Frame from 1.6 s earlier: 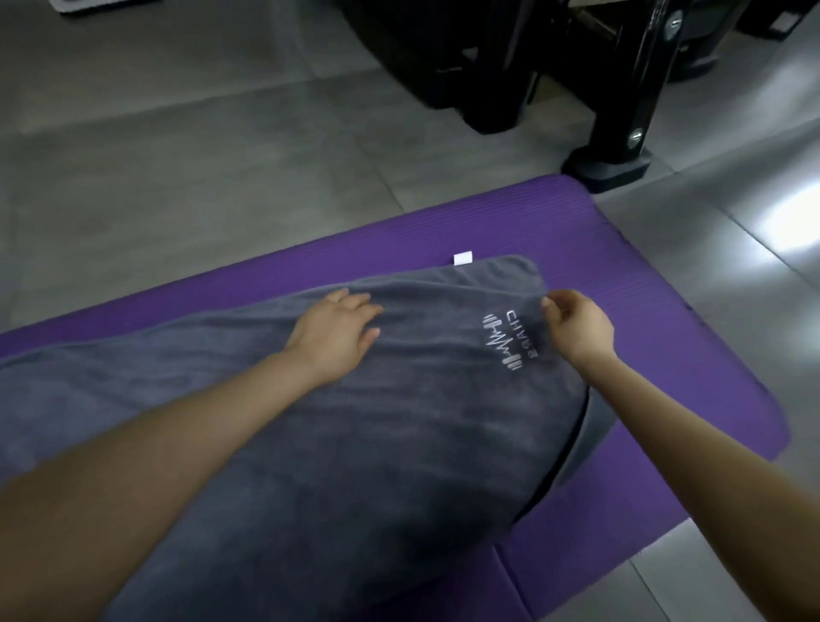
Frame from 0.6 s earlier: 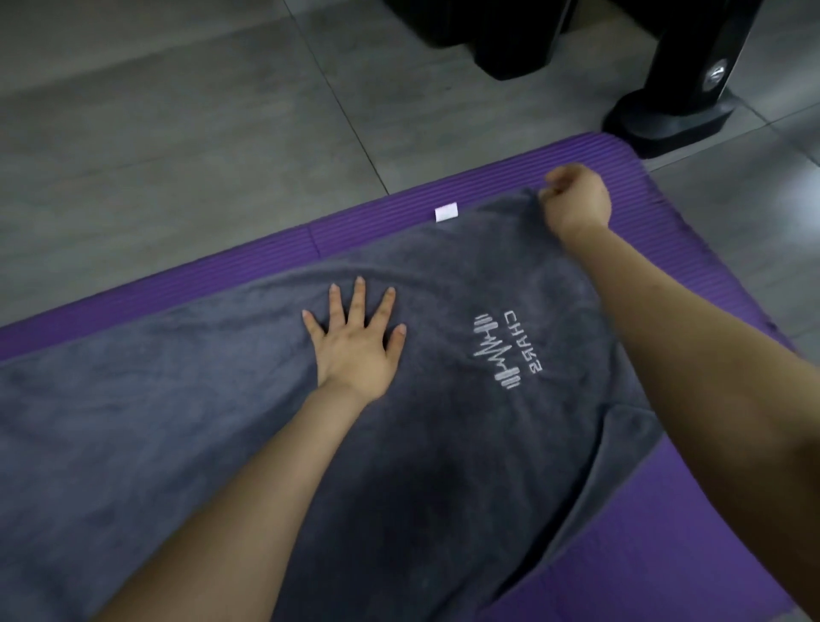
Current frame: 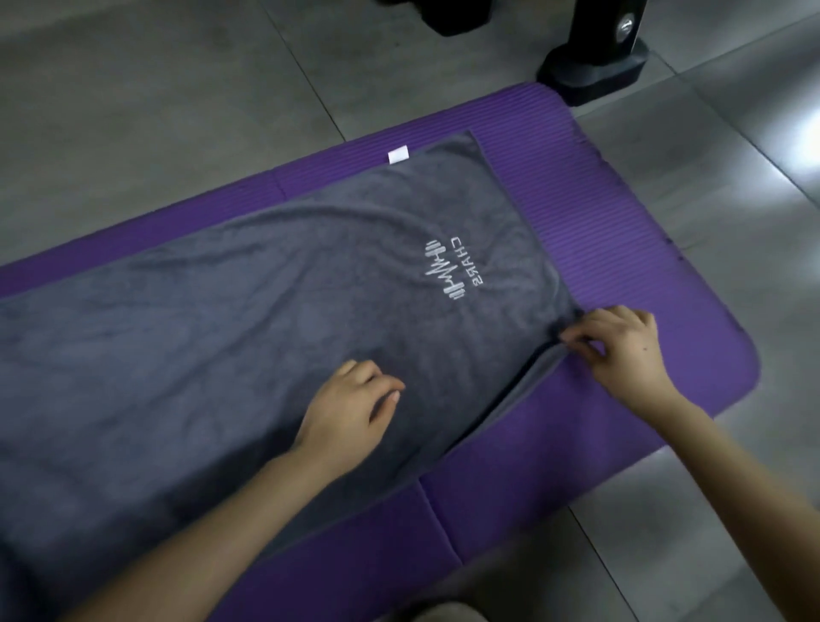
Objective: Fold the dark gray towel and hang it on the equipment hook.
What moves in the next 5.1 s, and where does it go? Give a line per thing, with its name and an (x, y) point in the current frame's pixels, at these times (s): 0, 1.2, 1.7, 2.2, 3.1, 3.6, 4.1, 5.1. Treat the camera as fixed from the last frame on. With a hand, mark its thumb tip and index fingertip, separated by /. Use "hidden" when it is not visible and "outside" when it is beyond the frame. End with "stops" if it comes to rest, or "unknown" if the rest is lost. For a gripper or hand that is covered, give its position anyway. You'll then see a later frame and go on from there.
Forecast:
dark gray towel: (231, 365) (145, 463) (101, 447) (39, 466) (112, 438) (96, 451) outside outside
left hand: (394, 388)/(399, 389) (78, 509)/(94, 527) outside outside (113, 480)/(101, 495) (60, 542)/(50, 544) outside outside
right hand: (576, 343)/(563, 336) (219, 451)/(194, 406) (200, 389)/(202, 389) outside/(15, 531) (222, 268)/(238, 240) (140, 221)/(154, 213) outside outside

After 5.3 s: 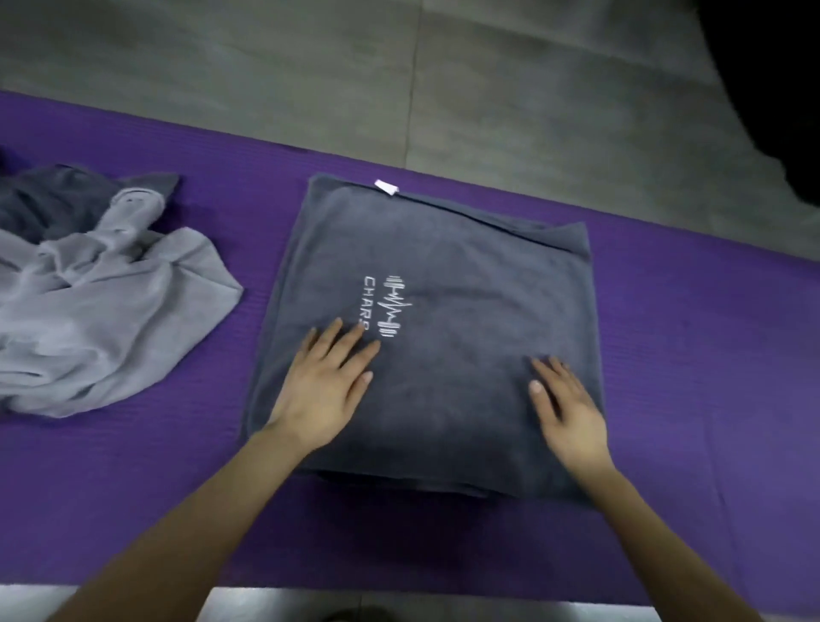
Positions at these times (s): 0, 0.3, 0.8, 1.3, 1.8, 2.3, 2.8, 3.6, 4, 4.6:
dark gray towel: (429, 340) (429, 340) (432, 351) (423, 351) (427, 341) (439, 339) (396, 328) (393, 340) (368, 336) (371, 331)
left hand: (365, 372)/(363, 356) (371, 382)/(364, 356) (429, 257)/(425, 225) (432, 258)/(416, 219) (390, 197)/(374, 172) (374, 311)/(385, 300) (319, 369)/(330, 370) (363, 386)/(353, 372) (260, 404)/(262, 390) (266, 408)/(239, 392)
right hand: (531, 383)/(533, 363) (555, 421)/(557, 392) (574, 233)/(583, 217) (576, 220)/(587, 215) (591, 370)/(604, 351) (609, 415)/(615, 419) (379, 383)/(374, 391) (437, 208)/(439, 209) (335, 161)/(336, 155) (430, 234)/(457, 217)

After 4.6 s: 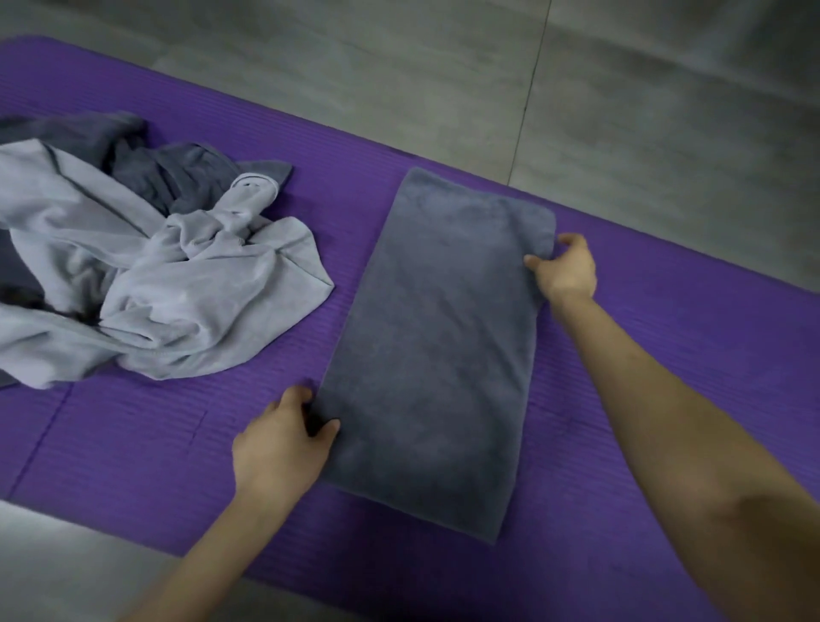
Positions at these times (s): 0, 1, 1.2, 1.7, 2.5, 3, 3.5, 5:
dark gray towel: (442, 346) (499, 403) (500, 404) (529, 454) (545, 429) (558, 454) (615, 402) hidden
left hand: (334, 410)/(310, 388) (431, 544)/(462, 485) (402, 477)/(447, 445) (433, 394)/(429, 393) (537, 447)/(539, 432) (592, 483)/(552, 447) (696, 321)/(676, 342) unknown
right hand: (526, 257)/(557, 242) (625, 535)/(624, 491) (655, 524)/(631, 501) (694, 537)/(695, 538) (606, 489)/(604, 456) (611, 454)/(593, 432) outside/(748, 354) unknown

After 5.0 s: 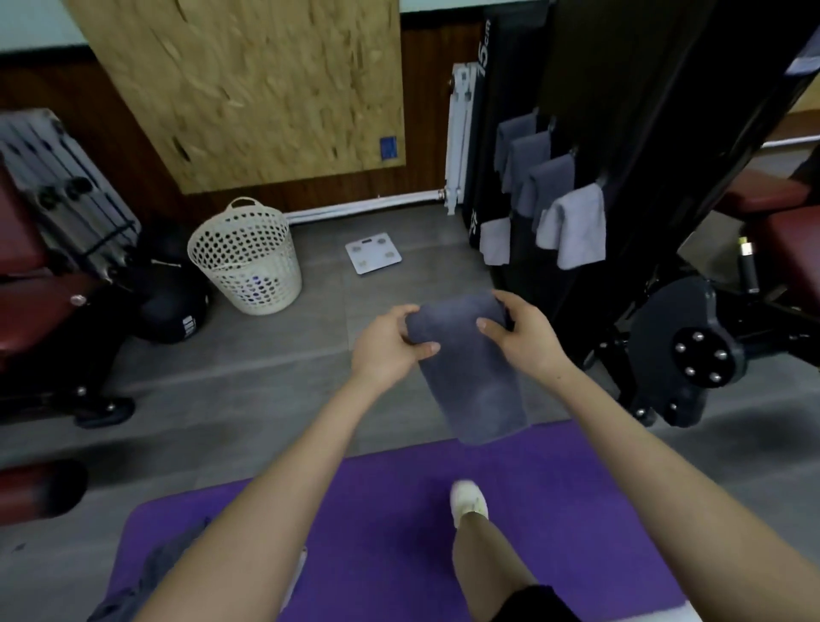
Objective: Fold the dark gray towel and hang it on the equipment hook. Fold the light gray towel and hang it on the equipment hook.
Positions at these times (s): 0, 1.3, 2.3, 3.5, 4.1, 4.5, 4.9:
dark gray towel: (471, 365) (513, 9) outside outside hidden hidden hidden
left hand: (439, 344)/(416, 305) outside outside (434, 12)/(434, 20) (275, 182)/(278, 185) (195, 238)/(200, 242) (129, 303)/(137, 308)
right hand: (478, 319)/(489, 292) outside outside (462, 9)/(462, 15) (339, 187)/(345, 192) (264, 242)/(272, 245) (218, 290)/(230, 294)

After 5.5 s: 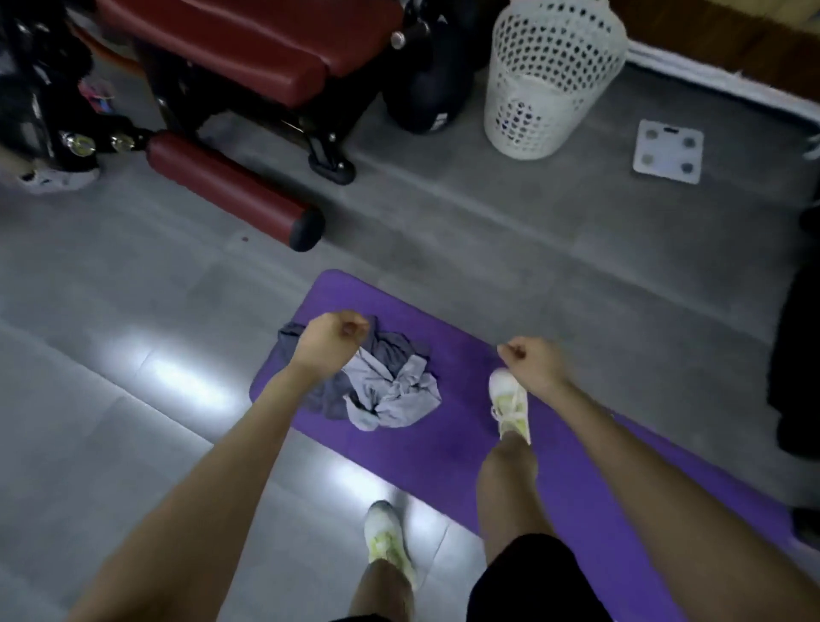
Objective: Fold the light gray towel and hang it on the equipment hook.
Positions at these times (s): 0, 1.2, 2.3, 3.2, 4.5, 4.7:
light gray towel: (388, 389) (377, 380) (513, 457) (559, 473) (576, 485) (577, 480)
left hand: (357, 328)/(363, 333) (400, 444)/(400, 435) (585, 509)/(590, 510) (534, 490)/(537, 470) (564, 495)/(568, 494) (584, 501)/(585, 490)
right hand: (500, 347)/(503, 359) (459, 447)/(461, 444) (585, 518)/(616, 499) (622, 549)/(610, 533) (606, 519)/(592, 508) (593, 513)/(608, 502)

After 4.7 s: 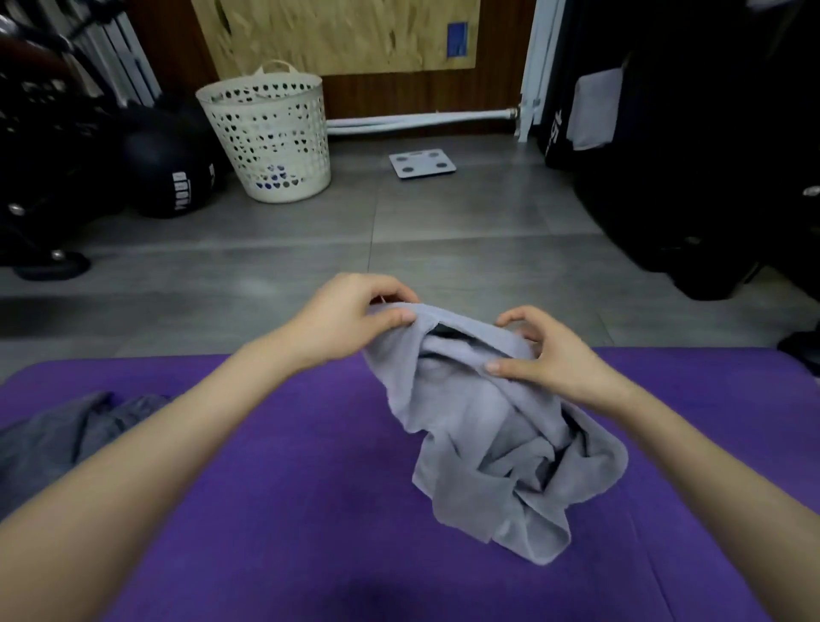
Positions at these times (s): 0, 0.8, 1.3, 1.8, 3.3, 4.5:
light gray towel: (493, 423) (462, 248) (313, 426) (311, 503) (413, 521) (470, 511)
left hand: (422, 315)/(421, 307) (290, 77)/(291, 79) (39, 236)/(126, 259) (180, 369)/(183, 370) (474, 439)/(476, 421) (559, 430)/(557, 422)
right hand: (483, 366)/(494, 332) outside (432, 308)/(432, 317) (343, 375)/(337, 376) (623, 466)/(619, 444) (656, 457)/(664, 460)

